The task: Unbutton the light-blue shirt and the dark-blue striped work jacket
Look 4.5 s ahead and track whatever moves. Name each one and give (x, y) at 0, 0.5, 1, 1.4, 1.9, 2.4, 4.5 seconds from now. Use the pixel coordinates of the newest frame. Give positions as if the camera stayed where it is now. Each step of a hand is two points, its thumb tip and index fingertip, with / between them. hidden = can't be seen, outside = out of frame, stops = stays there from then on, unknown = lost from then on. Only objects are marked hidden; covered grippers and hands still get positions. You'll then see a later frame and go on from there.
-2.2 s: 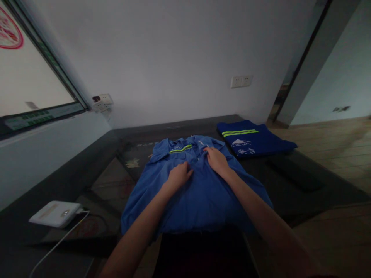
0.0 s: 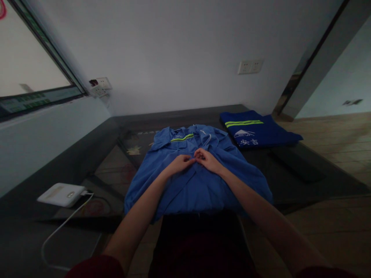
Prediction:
light-blue work shirt: (195, 171) (194, 170) (195, 170) (195, 171) (195, 171) (194, 172) (181, 175)
left hand: (196, 160)/(189, 165) (194, 160)/(190, 164) (195, 159)/(193, 164) (195, 164)/(197, 161) (196, 168)/(195, 165) (193, 166)/(195, 161) unknown
right hand: (195, 160)/(195, 157) (196, 160)/(195, 156) (196, 163)/(194, 158) (200, 155)/(202, 153) (201, 155)/(200, 151) (200, 160)/(198, 157) (226, 173)/(220, 165)

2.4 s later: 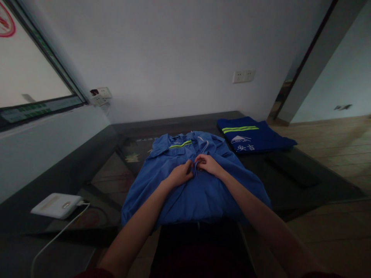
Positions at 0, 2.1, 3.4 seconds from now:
light-blue work shirt: (192, 179) (179, 182) (123, 157)
right hand: (198, 167)/(196, 163) (224, 180)/(218, 172) (235, 167)/(232, 161)

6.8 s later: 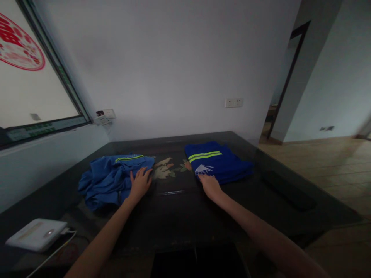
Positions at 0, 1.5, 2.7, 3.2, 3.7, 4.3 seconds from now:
dark-blue striped work jacket: hidden (179, 170) (181, 175) (178, 176) (187, 211) (182, 210)
left hand: (150, 178)/(153, 171) (135, 180)/(133, 178) (136, 166)/(137, 166) (112, 161)/(116, 162) unknown

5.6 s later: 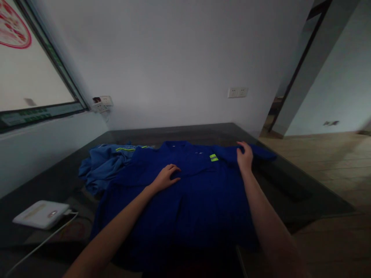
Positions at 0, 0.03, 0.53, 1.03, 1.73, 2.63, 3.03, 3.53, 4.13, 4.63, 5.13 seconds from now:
left hand: (180, 180)/(181, 173) (181, 180)/(183, 172) (195, 165)/(200, 162) (106, 142)/(111, 135) (173, 170)/(174, 170) (178, 167)/(176, 169) (183, 164)/(184, 165) (181, 164)/(182, 166) (184, 163)/(185, 165) (185, 166)/(184, 170) (183, 164)/(183, 168)
right hand: (239, 152)/(239, 145) (233, 152)/(230, 147) (208, 162)/(205, 161) (205, 167)/(203, 167) (200, 174)/(198, 175) (181, 166)/(179, 167) (190, 163)/(187, 163) (189, 164)/(188, 162) stops

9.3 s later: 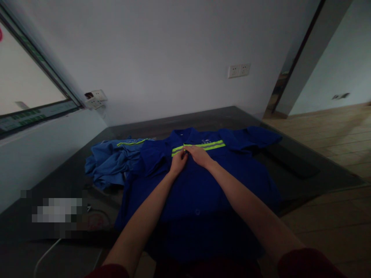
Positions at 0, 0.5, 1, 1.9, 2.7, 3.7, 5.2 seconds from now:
right hand: (190, 153)/(182, 148) (190, 153)/(187, 153) (192, 154)/(188, 153) (197, 147)/(194, 147) (197, 139)/(193, 135) (189, 153)/(189, 152) (188, 156)/(190, 157)

